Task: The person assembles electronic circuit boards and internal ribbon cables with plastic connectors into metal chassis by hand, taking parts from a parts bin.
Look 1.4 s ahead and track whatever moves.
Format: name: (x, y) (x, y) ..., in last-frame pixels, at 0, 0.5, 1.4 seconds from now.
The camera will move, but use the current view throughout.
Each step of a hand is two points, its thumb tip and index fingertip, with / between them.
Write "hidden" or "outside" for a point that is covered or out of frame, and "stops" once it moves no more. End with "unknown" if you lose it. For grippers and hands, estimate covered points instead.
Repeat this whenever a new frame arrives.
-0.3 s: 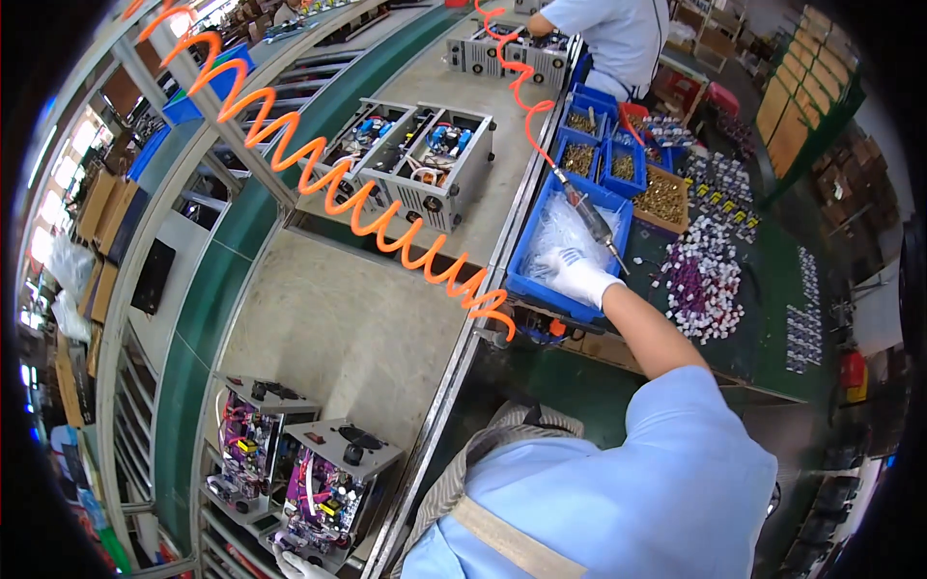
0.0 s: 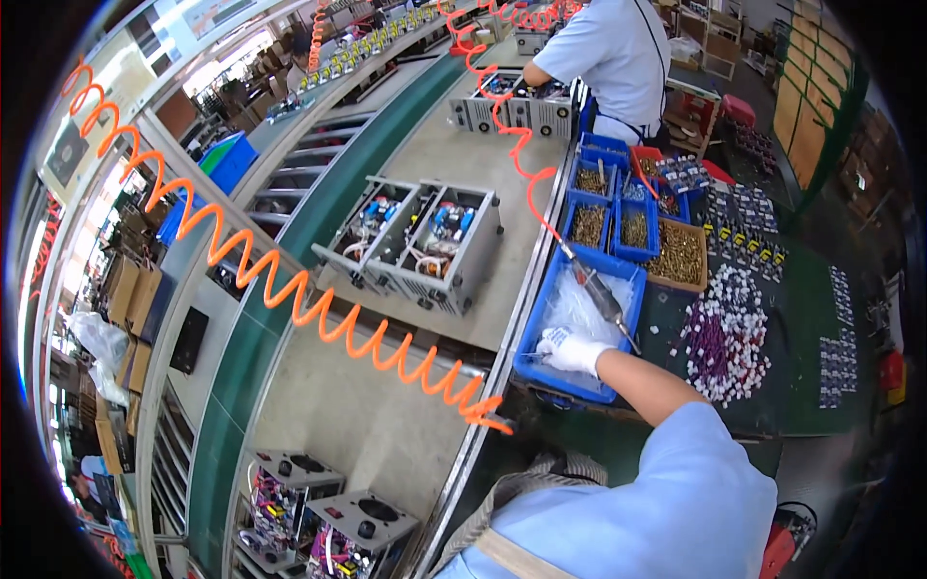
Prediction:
small translucent white cable tie: (536, 355) (598, 299) (368, 578)
left hand: outside outside outside/(392, 575)
right hand: (548, 357)/(541, 354) (598, 279)/(593, 276) outside/(360, 574)

